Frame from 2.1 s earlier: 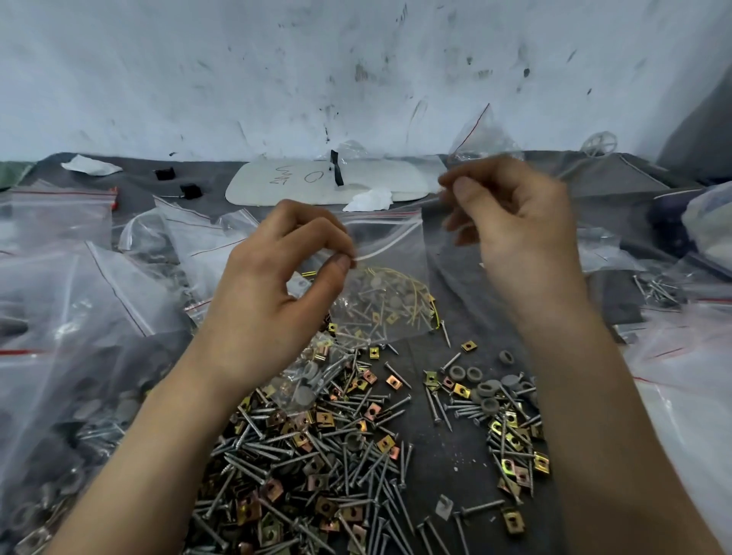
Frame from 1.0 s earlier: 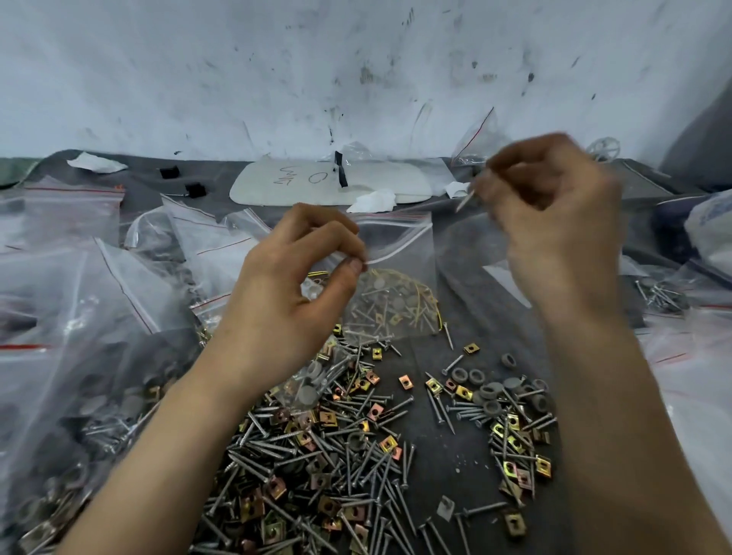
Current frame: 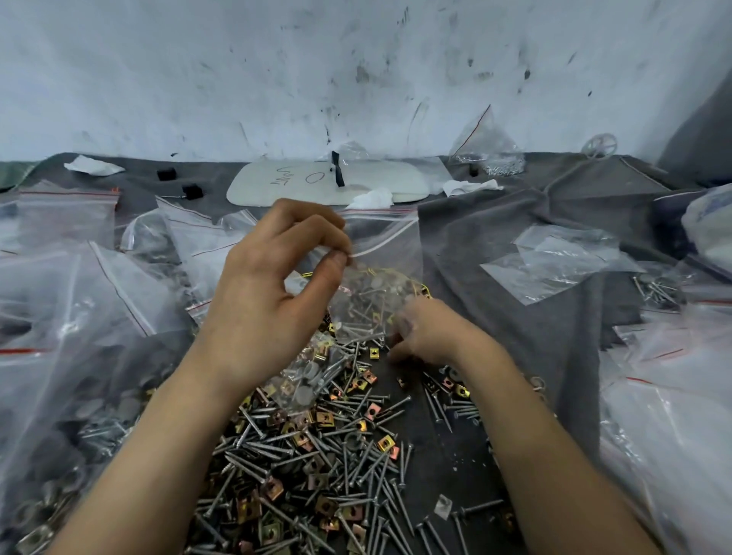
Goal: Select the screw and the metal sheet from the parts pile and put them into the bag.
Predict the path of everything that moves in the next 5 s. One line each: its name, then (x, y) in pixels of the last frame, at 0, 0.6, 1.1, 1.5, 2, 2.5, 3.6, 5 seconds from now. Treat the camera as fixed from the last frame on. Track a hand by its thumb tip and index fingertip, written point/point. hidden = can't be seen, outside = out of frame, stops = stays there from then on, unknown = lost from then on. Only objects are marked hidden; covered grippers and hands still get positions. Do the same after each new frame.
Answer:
small clear zip bag with red stripe: (377, 272) (375, 272) (385, 282) (393, 288) (383, 281) (381, 283) (389, 285) (393, 297)
silver screw: hidden hidden (424, 214) (396, 242) hidden hidden hidden hidden
left hand: (344, 252)/(355, 258) (341, 252)/(353, 257) (350, 265)/(362, 272) (360, 271)/(370, 279) (348, 262)/(360, 272) (346, 262)/(357, 270) (352, 261)/(359, 271) (360, 270)/(369, 281)
right hand: (385, 359)/(400, 345) (392, 338)/(405, 334) (445, 206)/(444, 196) (402, 219)/(393, 213) (410, 296)/(405, 297) (384, 314)/(414, 304) (426, 182)/(422, 164) (452, 231)/(447, 221)

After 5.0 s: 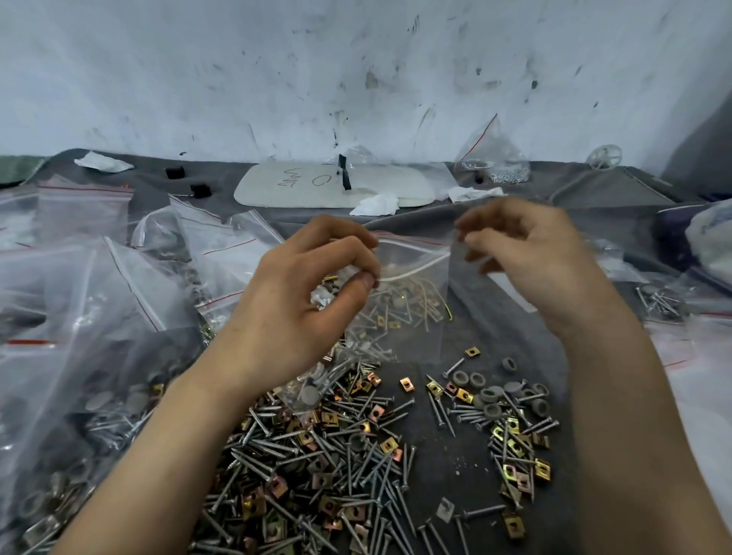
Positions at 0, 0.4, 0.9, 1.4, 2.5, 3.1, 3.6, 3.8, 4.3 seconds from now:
small clear zip bag with red stripe: (403, 300) (400, 297) (412, 306) (393, 287) (402, 288) (381, 266) (363, 261) (366, 261) (370, 265)
copper square metal clip: (406, 385) (406, 385) (406, 385) (406, 385) (447, 215) hidden hidden hidden hidden
left hand: (370, 272)/(379, 283) (371, 268)/(380, 278) (382, 281)/(390, 289) (359, 262)/(366, 272) (366, 267)/(376, 276) (346, 244)/(353, 253) (322, 236)/(332, 244) (324, 238)/(334, 245) (329, 240)/(338, 247)
right hand: (460, 236)/(456, 226) (470, 364)/(462, 353) (450, 254)/(450, 244) (461, 250)/(446, 245) (441, 200)/(454, 190) (446, 294)/(412, 300) (370, 366)/(367, 357) (388, 350)/(381, 338) (378, 371)/(375, 362)

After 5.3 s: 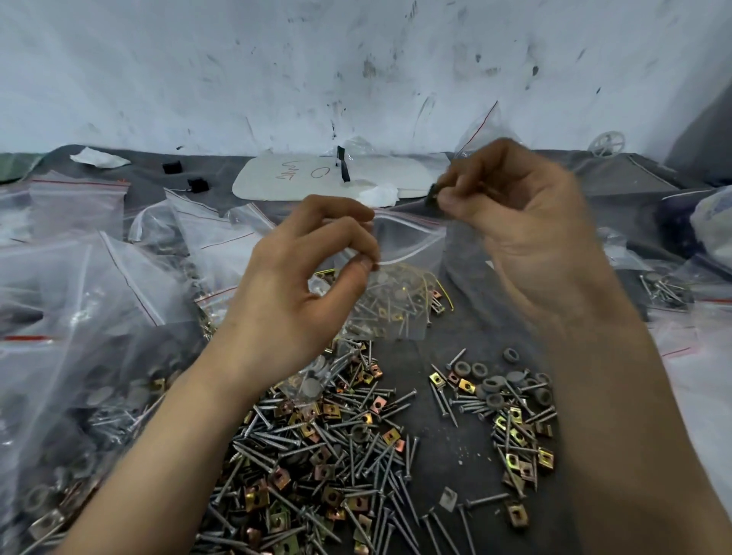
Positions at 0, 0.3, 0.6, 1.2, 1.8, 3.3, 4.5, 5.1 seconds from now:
small clear zip bag with red stripe: (396, 278) (399, 280) (389, 270) (386, 270) (400, 281) (370, 262) stops
square metal clip: (435, 193) (395, 333) hidden hidden hidden hidden hidden hidden
left hand: (365, 256)/(378, 269) (366, 257)/(375, 269) (355, 246)/(363, 258) (351, 244)/(360, 257) (371, 256)/(376, 267) (335, 238)/(346, 245) (330, 234)/(340, 242) (336, 237)/(345, 246)
right hand: (430, 204)/(459, 186) (445, 196)/(445, 188) (403, 307)/(396, 313) (397, 305)/(398, 305) (417, 199)/(422, 191) (387, 309)/(378, 310) (433, 384)/(425, 360) (400, 357)/(393, 341)

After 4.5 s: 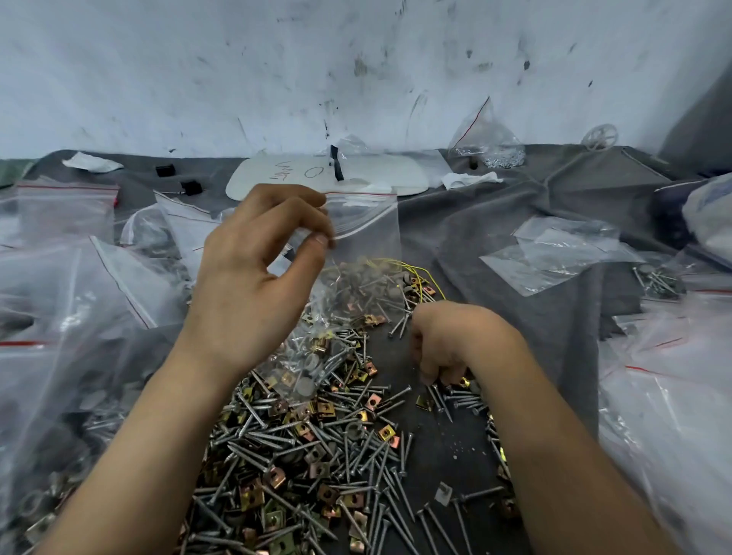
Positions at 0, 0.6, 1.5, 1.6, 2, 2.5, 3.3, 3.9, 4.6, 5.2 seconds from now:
small clear zip bag with red stripe: (358, 259) (362, 260) (362, 259) (355, 256) (356, 256) (374, 277) (328, 246) (351, 258) (354, 260) (315, 246)
left hand: (318, 232)/(330, 240) (323, 235)/(335, 244) (327, 234)/(338, 242) (313, 229)/(324, 237) (313, 230)/(324, 239) (341, 249)/(352, 257) (284, 216)/(302, 223) (313, 232)/(326, 241) (319, 234)/(333, 241) (270, 209)/(286, 208)
right hand: (427, 380)/(419, 356) (395, 354)/(387, 338) (412, 238)/(395, 232) (395, 289)/(377, 290) (391, 306)/(387, 303) (376, 204)/(387, 189) (370, 374)/(369, 365) (392, 266)/(395, 259) (416, 203)/(414, 206) (409, 318)/(399, 308)

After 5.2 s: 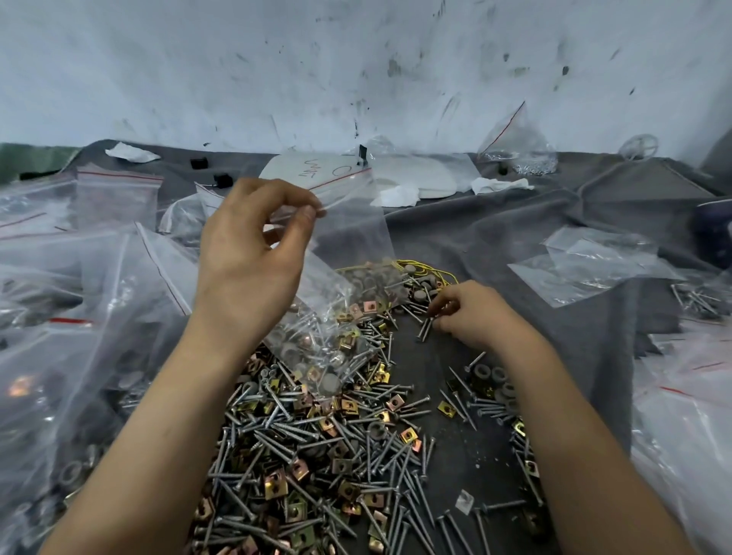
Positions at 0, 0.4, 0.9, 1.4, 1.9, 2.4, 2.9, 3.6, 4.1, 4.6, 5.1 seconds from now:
small clear zip bag with red stripe: (351, 244) (358, 251) (398, 274) (443, 303) (443, 297) (456, 307) (437, 294) (442, 299) (457, 311) (445, 302) (454, 309)
grey plastic ring washer: hidden hidden (441, 206) (460, 248) hidden hidden hidden hidden hidden hidden hidden
left hand: (310, 205)/(327, 205) (320, 206)/(337, 207) (372, 236)/(382, 242) (418, 272)/(428, 279) (413, 271)/(422, 280) (435, 282)/(449, 289) (409, 268)/(418, 277) (412, 270)/(423, 281) (430, 282)/(441, 290) (415, 275)/(426, 286) (426, 281)/(437, 292)
right hand: (434, 322)/(423, 311) (424, 308)/(411, 292) (437, 209)/(455, 199) (453, 246)/(460, 236) (518, 366)/(510, 355) (496, 224)/(518, 199) (501, 294)/(490, 294) (465, 312)/(467, 301) (454, 238)/(462, 218) (496, 379)/(490, 367) (484, 215)/(511, 201)

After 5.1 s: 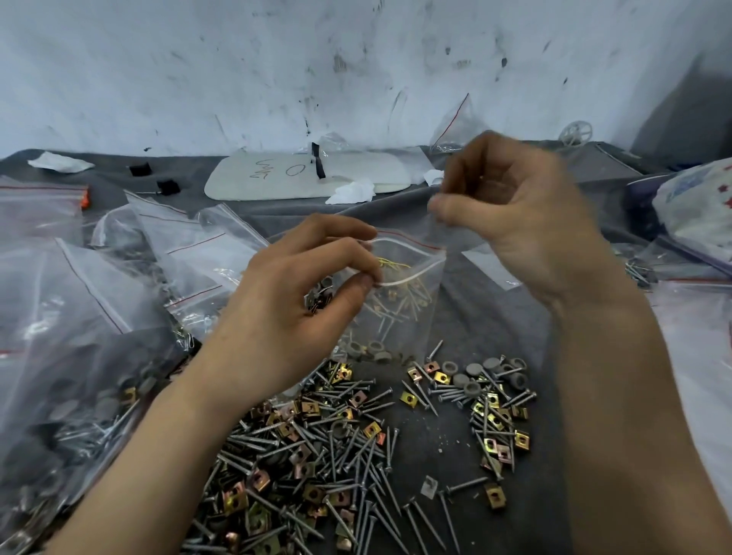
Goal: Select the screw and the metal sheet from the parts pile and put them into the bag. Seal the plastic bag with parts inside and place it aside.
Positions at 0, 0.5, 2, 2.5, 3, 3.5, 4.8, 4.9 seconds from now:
small clear zip bag with red stripe: (398, 300) (385, 291) (390, 297) (381, 327) (386, 330) (377, 318) (380, 355) (379, 359)
left hand: (369, 275)/(381, 285) (356, 267)/(372, 276) (365, 265)/(373, 276) (363, 280)/(376, 291) (369, 282)/(383, 289) (345, 260)/(370, 222) (389, 306)/(386, 312) (385, 307)/(380, 318)
right hand: (421, 206)/(442, 190) (444, 256)/(432, 253) (502, 189)/(509, 188) (451, 379)/(441, 372) (400, 255)/(406, 245) (419, 267)/(417, 230) (391, 301)/(389, 298) (385, 307)/(383, 297)

